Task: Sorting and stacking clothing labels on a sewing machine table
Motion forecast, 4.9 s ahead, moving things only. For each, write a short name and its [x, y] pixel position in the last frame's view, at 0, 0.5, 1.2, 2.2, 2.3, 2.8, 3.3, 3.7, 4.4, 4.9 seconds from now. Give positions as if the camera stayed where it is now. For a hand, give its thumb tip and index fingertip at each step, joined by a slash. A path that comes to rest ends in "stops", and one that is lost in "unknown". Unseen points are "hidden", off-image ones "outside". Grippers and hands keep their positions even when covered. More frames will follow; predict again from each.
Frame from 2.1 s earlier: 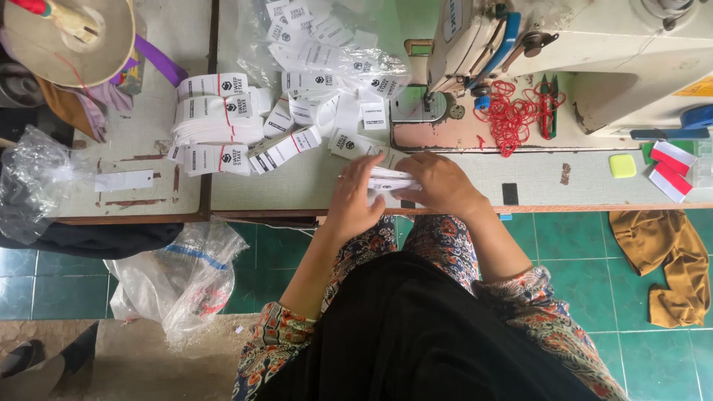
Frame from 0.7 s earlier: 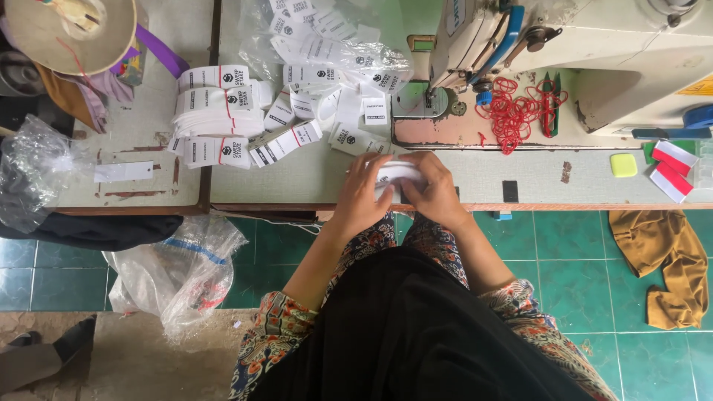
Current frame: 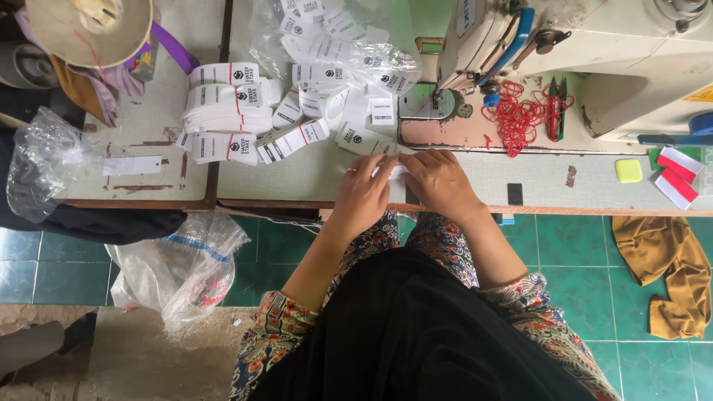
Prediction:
stack of white clothing labels: [396, 172] [389, 171] [389, 182] [432, 140] [432, 141] [442, 149] [451, 156] stops
bunch of white printed labels: [367, 140] [367, 140] [367, 140] [386, 154] [390, 155] [389, 151] [378, 145] [357, 137] [364, 148] [346, 139]
left hand: [385, 183]/[397, 157] [380, 177]/[385, 142] [394, 192]/[379, 139] [358, 157]/[371, 133] [365, 161]/[377, 131] [356, 154]/[371, 131] [359, 148]/[374, 132] [355, 132]/[362, 130] [348, 122]/[327, 106] [320, 111]/[315, 97]
right hand: [406, 174]/[401, 159] [406, 171]/[406, 168] [396, 179]/[399, 172] [432, 152]/[442, 121] [426, 148]/[431, 119] [417, 116]/[419, 115] [380, 144]/[372, 130] [362, 141]/[364, 126] [388, 144]/[392, 133] [375, 178]/[377, 144]

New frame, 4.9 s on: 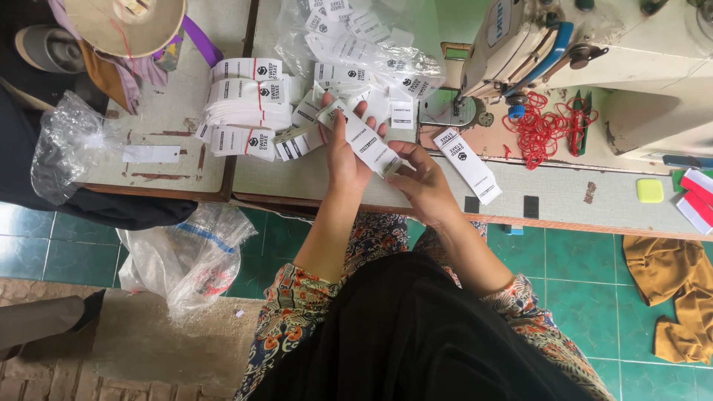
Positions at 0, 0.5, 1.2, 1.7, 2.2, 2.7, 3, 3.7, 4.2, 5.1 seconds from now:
bunch of white printed labels: [362, 139] [369, 143] [387, 168] [403, 173] [402, 167] [381, 159] [380, 159] [384, 163] [397, 169] [381, 163]
white clothing label: hidden hidden hidden [408, 143] [463, 160] [467, 165] [467, 165] [467, 165] hidden hidden
left hand: [337, 110]/[333, 96] [345, 118]/[347, 97] [379, 133]/[395, 128] [404, 145]/[407, 148] [405, 151]/[409, 140] [376, 144]/[386, 131] [374, 144]/[385, 131] [381, 144]/[388, 137] [409, 151]/[403, 144] [411, 158]/[397, 146]
right hand: [388, 181]/[392, 146] [386, 166]/[394, 145] [401, 153]/[395, 149] [426, 154]/[428, 148] [477, 165]/[484, 158] [390, 180]/[409, 155] [390, 180]/[407, 160] [412, 169]/[409, 164] [426, 160]/[424, 152] [422, 152]/[424, 144]

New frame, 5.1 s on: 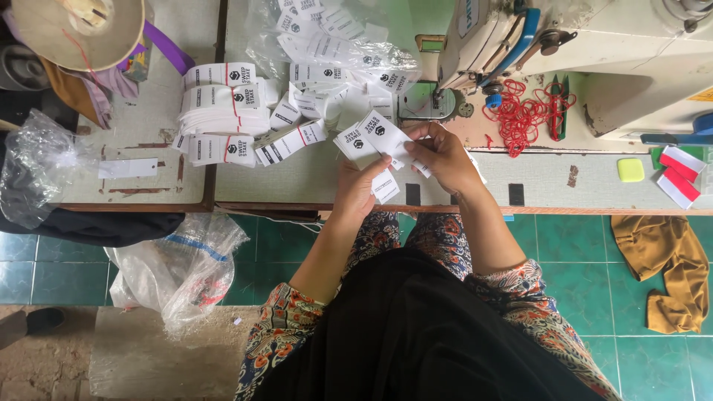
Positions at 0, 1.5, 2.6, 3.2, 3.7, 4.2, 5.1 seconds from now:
white clothing label: [392, 139] [449, 156] [473, 168] hidden hidden hidden hidden
white clothing label: hidden [378, 135] [392, 139] [450, 160] stops
left hand: [396, 154]/[382, 144] [393, 149]/[373, 138] [406, 162]/[388, 151] [363, 145]/[377, 138] [353, 139]/[365, 129] [359, 141]/[369, 129] [349, 139]/[365, 130]
right hand: [407, 148]/[409, 139] [468, 162]/[472, 151] [395, 137]/[400, 141] [454, 146]/[447, 130] [384, 183]/[390, 159] [376, 180]/[385, 156] [381, 198]/[381, 170]

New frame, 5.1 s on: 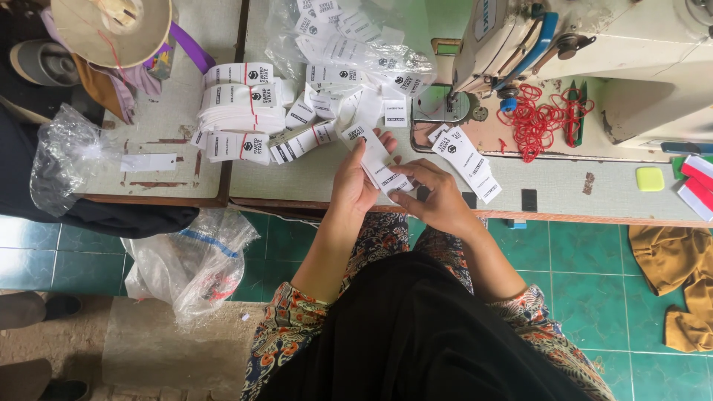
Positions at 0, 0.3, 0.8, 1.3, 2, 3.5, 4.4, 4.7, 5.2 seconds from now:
bunch of white printed labels: [375, 160] [376, 163] [375, 158] [383, 163] [393, 171] [391, 157] [396, 166] [396, 170] [398, 163]
white clothing label: hidden hidden hidden [391, 162] [458, 148] [464, 149] [464, 149] hidden hidden
white clothing label: hidden hidden hidden hidden hidden hidden [408, 159] [464, 159] [477, 156]
left hand: [361, 139]/[377, 130] [362, 139]/[377, 129] [366, 137]/[379, 127] [386, 142]/[392, 136] [381, 146]/[398, 142] [382, 140]/[397, 129] [400, 153]/[403, 148] stops
right hand: [391, 197]/[392, 170] [389, 191]/[390, 170] [396, 178]/[394, 172] [396, 168]/[395, 160] [445, 167]/[465, 126] [403, 176]/[410, 168] [420, 167]/[422, 160] [463, 157]/[463, 147] [430, 159]/[432, 146]

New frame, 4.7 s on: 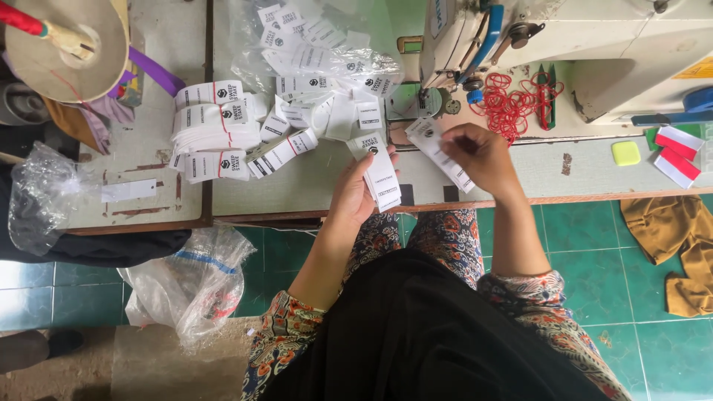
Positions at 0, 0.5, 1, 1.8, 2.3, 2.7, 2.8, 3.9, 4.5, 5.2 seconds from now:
white clothing label: hidden hidden hidden hidden hidden hidden hidden [384, 158] [383, 160] [436, 147]
right hand: [440, 152]/[439, 142] [408, 157]/[408, 144] [386, 162]/[389, 142] [460, 141]/[459, 132] [379, 163]/[383, 143] [375, 162]/[381, 139] [374, 163]/[380, 141] [386, 145]/[385, 144] [379, 148]/[376, 143] [424, 153]/[443, 118]

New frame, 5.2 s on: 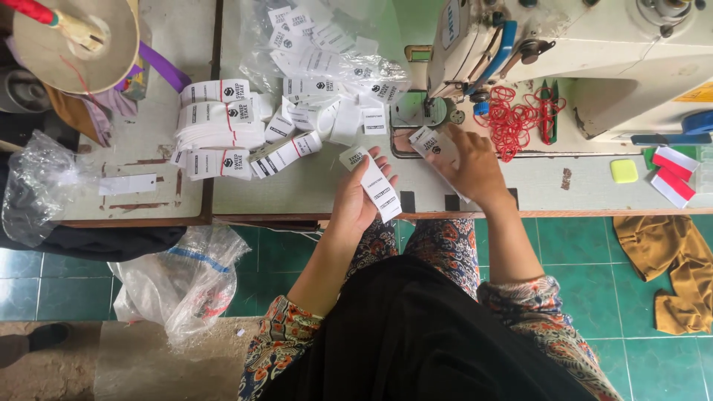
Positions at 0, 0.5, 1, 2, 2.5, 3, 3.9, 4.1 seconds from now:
bunch of white printed labels: [372, 183] [362, 167] [357, 164] [361, 164] [369, 172] stops
white clothing label: hidden hidden hidden hidden [377, 163] [447, 163] [445, 156] [445, 156]
left hand: [368, 157]/[377, 151] [351, 152]/[362, 140] [349, 148]/[361, 135] [355, 148]/[364, 139] [368, 150]/[370, 148] [370, 156]/[381, 146] [363, 151]/[377, 144] [364, 151]/[381, 145]
right hand: [426, 159]/[447, 125] [397, 178]/[398, 146] [374, 187]/[375, 169] [375, 177]/[379, 171] [387, 164]/[384, 156] [461, 162]/[460, 149] [387, 187]/[384, 174] [389, 179]/[386, 173]

